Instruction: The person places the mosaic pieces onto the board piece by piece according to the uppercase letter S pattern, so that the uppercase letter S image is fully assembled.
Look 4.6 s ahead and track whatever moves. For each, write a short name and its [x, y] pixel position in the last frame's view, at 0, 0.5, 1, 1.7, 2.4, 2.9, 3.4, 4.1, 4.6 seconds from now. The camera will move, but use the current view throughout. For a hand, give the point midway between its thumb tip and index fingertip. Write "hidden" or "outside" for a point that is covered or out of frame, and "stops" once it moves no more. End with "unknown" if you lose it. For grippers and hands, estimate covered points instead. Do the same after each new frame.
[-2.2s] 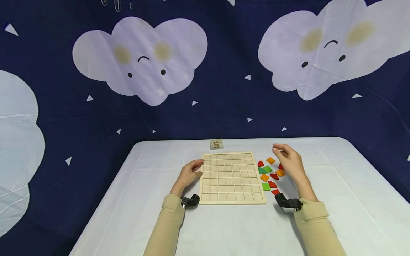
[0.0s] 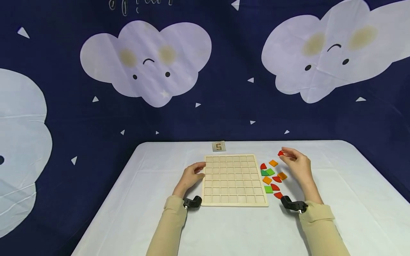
red quarter-circle mosaic piece: [281, 154] [256, 150] [241, 155] [236, 162] stops
right hand: [282, 152] [256, 149] [241, 154] [236, 161] [235, 162] [236, 157] [264, 143] [282, 153] [278, 160]

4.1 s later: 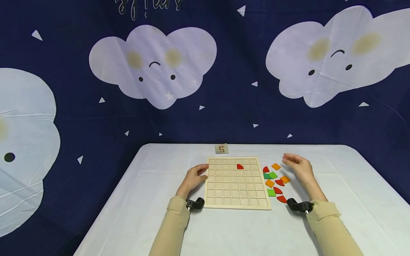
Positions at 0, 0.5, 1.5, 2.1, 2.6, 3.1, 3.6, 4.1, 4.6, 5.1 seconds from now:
orange square mosaic piece: [276, 166] [276, 166] [275, 160] [257, 152] [246, 153] [239, 155] [235, 161] [233, 165] stops
right hand: [285, 157] [281, 164] [278, 158] [259, 151] [249, 152] [241, 154] [237, 159] [235, 163] stops

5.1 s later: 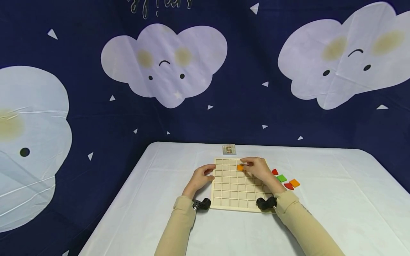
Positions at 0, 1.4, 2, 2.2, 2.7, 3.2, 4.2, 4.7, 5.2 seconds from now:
red quarter-circle mosaic piece: [275, 172] [275, 172] [275, 172] [274, 172] [273, 172] [276, 163] [252, 157] [239, 159] [233, 161]
right hand: [242, 163] [277, 168] [277, 169] [276, 169] [275, 169] [279, 161] [255, 155] [241, 157] [235, 159]

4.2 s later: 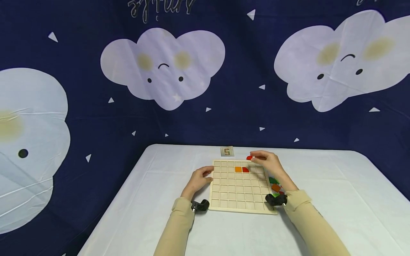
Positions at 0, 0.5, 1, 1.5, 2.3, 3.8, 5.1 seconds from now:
red quarter-circle mosaic piece: [250, 158] [237, 160] [231, 162] [230, 167] stops
right hand: [252, 156] [238, 158] [233, 161] [232, 165] [231, 168] [278, 160] [282, 178]

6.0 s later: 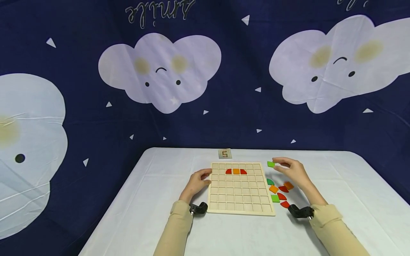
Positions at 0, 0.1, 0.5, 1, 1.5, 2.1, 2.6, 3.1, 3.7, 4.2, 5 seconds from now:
light green square mosaic piece: [271, 164] [268, 163] [257, 161] [245, 159] [235, 163] [231, 167] [230, 175] stops
right hand: [274, 163] [271, 162] [260, 160] [247, 159] [238, 162] [234, 167] [232, 173] [230, 176] [231, 176] [234, 169] [281, 172]

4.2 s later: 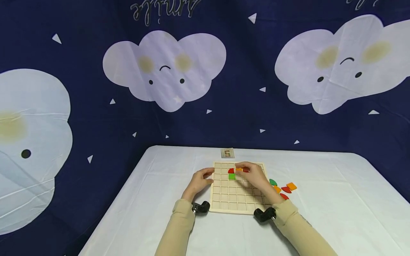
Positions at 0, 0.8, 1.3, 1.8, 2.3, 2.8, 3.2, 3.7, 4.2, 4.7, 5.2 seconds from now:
red quarter-circle mosaic piece: [286, 190] [286, 190] [286, 190] [286, 189] [285, 181] [276, 170] [260, 171] [246, 171] [234, 174] [232, 179] [232, 182]
right hand: [237, 169] [284, 173] [286, 184] [287, 188] [287, 181] [278, 170] [261, 171] [246, 171] [235, 174] [232, 179] [232, 181]

